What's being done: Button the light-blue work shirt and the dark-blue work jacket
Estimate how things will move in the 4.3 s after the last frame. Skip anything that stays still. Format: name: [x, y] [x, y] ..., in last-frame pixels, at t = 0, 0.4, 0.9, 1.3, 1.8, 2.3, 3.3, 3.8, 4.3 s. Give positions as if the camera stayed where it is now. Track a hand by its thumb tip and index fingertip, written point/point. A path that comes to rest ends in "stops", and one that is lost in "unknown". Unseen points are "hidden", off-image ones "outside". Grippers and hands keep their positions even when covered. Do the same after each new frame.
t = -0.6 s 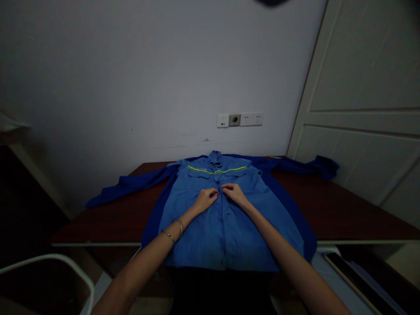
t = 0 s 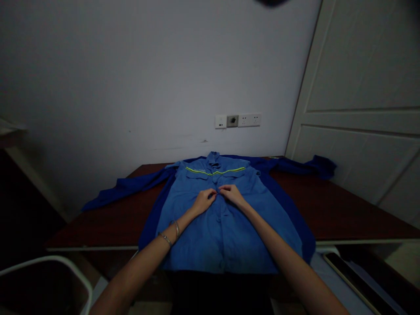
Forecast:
left hand: [215, 196]/[219, 195] [215, 191]/[218, 191] [214, 192]/[217, 190] [214, 192]/[214, 190] [214, 192]/[211, 187] [217, 191]/[210, 188] [217, 191]/[209, 191] [216, 191]/[208, 191] [215, 191]/[213, 189]

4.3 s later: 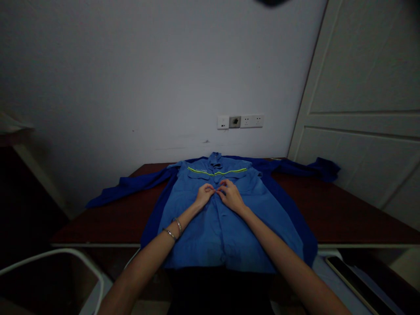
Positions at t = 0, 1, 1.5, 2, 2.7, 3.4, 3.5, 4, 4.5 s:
right hand: [218, 192]/[217, 192] [219, 189]/[219, 190] [221, 190]/[217, 182] [222, 189]/[218, 182] [220, 190]/[216, 184] [218, 192]/[216, 185] [218, 193]/[214, 187] [220, 189]/[215, 181] [220, 189]/[216, 182]

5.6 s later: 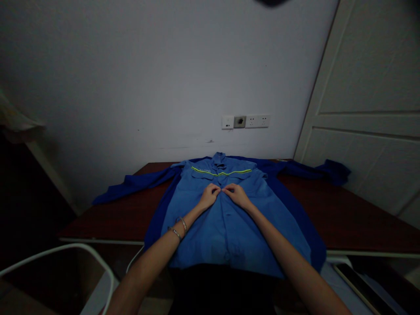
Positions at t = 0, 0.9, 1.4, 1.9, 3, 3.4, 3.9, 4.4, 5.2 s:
left hand: [220, 190]/[222, 192] [219, 188]/[221, 188] [218, 190]/[221, 188] [221, 211]/[223, 209] [221, 208]/[223, 210] [224, 212]/[227, 209] [223, 206]/[226, 206] [225, 187]/[228, 189] [226, 192]/[220, 192]
right hand: [223, 190]/[223, 191] [223, 190]/[221, 188] [227, 190]/[224, 187] [225, 208]/[226, 206] [228, 207]/[228, 207] [236, 203]/[230, 201] [234, 202]/[232, 200] [231, 186]/[229, 184] [231, 187]/[227, 186]

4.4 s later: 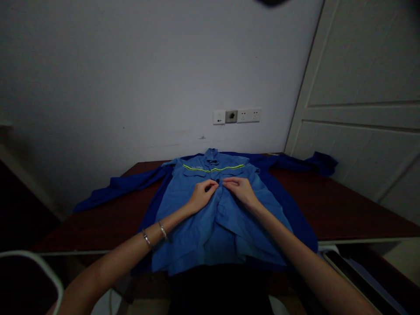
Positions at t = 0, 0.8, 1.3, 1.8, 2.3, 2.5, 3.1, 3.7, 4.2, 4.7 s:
left hand: [217, 186]/[220, 187] [218, 191]/[212, 191] [218, 191]/[212, 192] [215, 193]/[213, 192] [216, 190]/[212, 186] [217, 190]/[212, 186] [217, 190]/[212, 187] [217, 190]/[209, 187] [217, 192]/[218, 186] [218, 191]/[220, 190]
right hand: [223, 184]/[221, 182] [223, 185]/[220, 184] [224, 191]/[220, 185] [221, 191]/[219, 191] [220, 192]/[217, 191] [220, 191]/[216, 191] [220, 193]/[218, 189] [221, 194]/[219, 190] [221, 189]/[219, 191] [221, 187]/[219, 188]

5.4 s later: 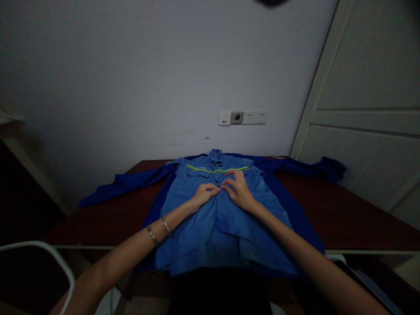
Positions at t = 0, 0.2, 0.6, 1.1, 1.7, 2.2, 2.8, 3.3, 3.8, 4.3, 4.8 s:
left hand: [221, 190]/[222, 192] [221, 191]/[221, 192] [217, 194]/[217, 196] [213, 233]/[214, 226] [215, 228]/[217, 225] [225, 228]/[222, 227] [226, 204]/[231, 205] [221, 199]/[222, 195] [224, 199]/[225, 200] [223, 197]/[223, 200] [224, 201]/[224, 202]
right hand: [224, 187]/[222, 186] [225, 188]/[221, 187] [227, 222]/[220, 215] [225, 241]/[223, 229] [237, 205]/[235, 210] [239, 195]/[237, 197] [241, 184]/[239, 186] [235, 185]/[232, 186] [233, 190]/[229, 191] [232, 192]/[228, 193] [232, 199]/[228, 191]

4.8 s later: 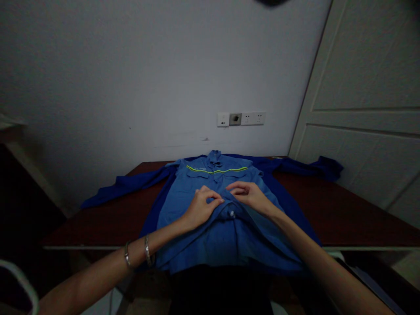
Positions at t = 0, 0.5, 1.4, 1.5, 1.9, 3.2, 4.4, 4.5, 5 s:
right hand: [230, 198]/[226, 191] [229, 200]/[225, 191] [229, 203]/[222, 186] [229, 203]/[222, 186] [228, 202]/[224, 187] [226, 199]/[223, 191] [228, 198]/[223, 198] [230, 201]/[224, 202] [226, 202]/[222, 197]

